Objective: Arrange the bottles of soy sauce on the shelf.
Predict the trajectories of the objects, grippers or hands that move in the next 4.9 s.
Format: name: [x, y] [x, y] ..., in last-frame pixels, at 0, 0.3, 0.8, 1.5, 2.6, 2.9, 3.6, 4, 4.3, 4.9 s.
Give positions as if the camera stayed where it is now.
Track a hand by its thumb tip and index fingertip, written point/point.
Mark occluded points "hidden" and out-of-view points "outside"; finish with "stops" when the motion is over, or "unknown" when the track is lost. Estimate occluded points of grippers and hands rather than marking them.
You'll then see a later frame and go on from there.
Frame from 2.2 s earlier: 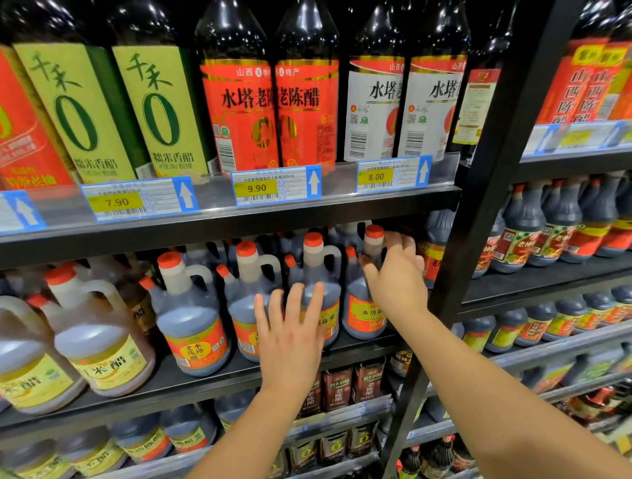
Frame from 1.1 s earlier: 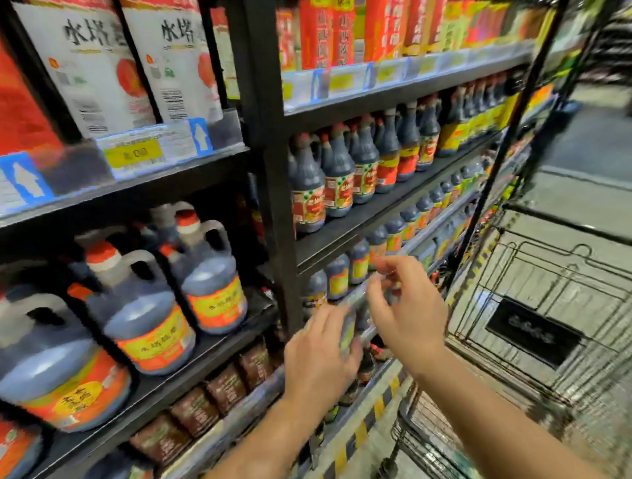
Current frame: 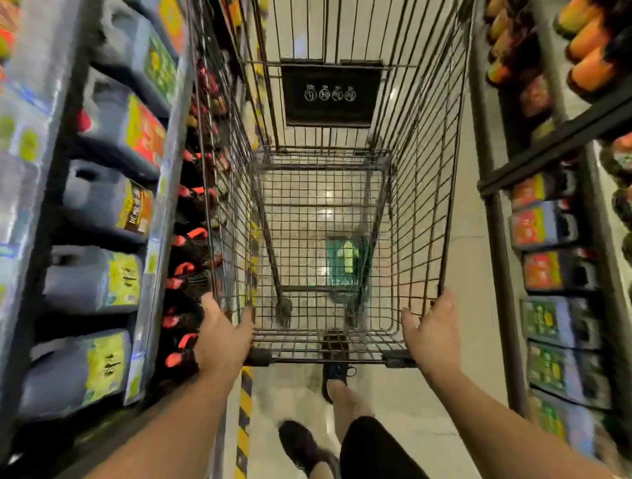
black wire shopping cart: [326, 198] [331, 167] [328, 91] [319, 22] outside outside hidden hidden hidden hidden
left hand: [246, 307]/[210, 294] [246, 266]/[216, 258] [255, 178]/[232, 175] [253, 100]/[228, 97] outside outside unknown
right hand: [406, 311]/[444, 291] [408, 267]/[438, 251] [403, 179]/[432, 166] [392, 107]/[419, 100] outside outside unknown

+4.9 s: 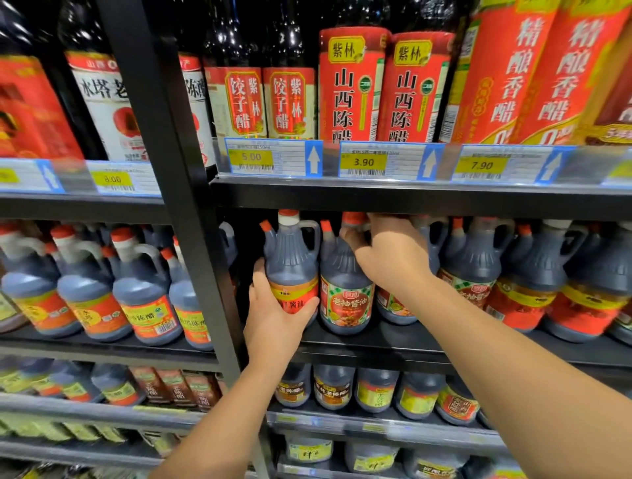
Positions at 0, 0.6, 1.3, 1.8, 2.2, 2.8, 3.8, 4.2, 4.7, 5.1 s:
soy sauce jug with green and red picture label: [397, 291] [397, 291] [397, 291] [403, 277] [408, 286] [411, 288] [422, 283] stops
soy sauce jug with green and red picture label: [470, 269] [470, 269] [470, 269] [470, 269] [470, 269] [470, 269] [461, 281] [470, 287] [473, 292] [484, 285]
left hand: [317, 295]/[267, 259] [317, 297]/[261, 265] [369, 304]/[333, 266] [367, 300]/[334, 265] [363, 300]/[332, 267] [377, 301]/[343, 266] [429, 310]/[398, 273] [429, 310]/[399, 272] [429, 311]/[398, 273] [474, 307]/[442, 269]
right hand: [354, 229]/[364, 231] [341, 228]/[354, 227] [417, 233]/[440, 241] [406, 220]/[406, 222] [415, 230]/[429, 227] [409, 236]/[435, 224] [472, 221]/[478, 225] [486, 234]/[501, 244] [493, 243]/[500, 238] [541, 248]/[590, 269]

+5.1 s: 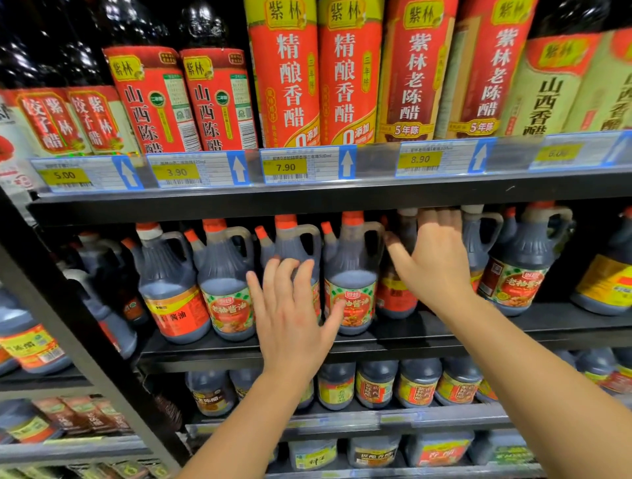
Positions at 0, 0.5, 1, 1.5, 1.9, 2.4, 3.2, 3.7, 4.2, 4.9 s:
soy sauce jug with red and yellow label: [397, 275] [404, 272] [408, 275] [412, 279] [415, 271] stops
soy sauce jug with red and yellow label: [468, 259] [468, 259] [468, 259] [468, 259] [468, 259] [468, 259] [465, 273] [467, 277] [474, 269] [474, 269]
left hand: [336, 297]/[304, 265] [365, 299]/[339, 269] [366, 300]/[338, 270] [367, 301]/[339, 271] [385, 301]/[360, 269] [424, 302]/[411, 264] [419, 302]/[409, 266] [419, 303]/[407, 267] [478, 303]/[465, 265] [474, 300]/[466, 263]
right hand: [390, 235]/[420, 251] [390, 218]/[402, 212] [409, 222]/[417, 219] [413, 226]/[425, 217] [431, 234]/[453, 238] [478, 238]/[497, 253] [468, 220]/[477, 212] [472, 229]/[484, 214] [543, 237]/[572, 234] [519, 232]/[535, 208]

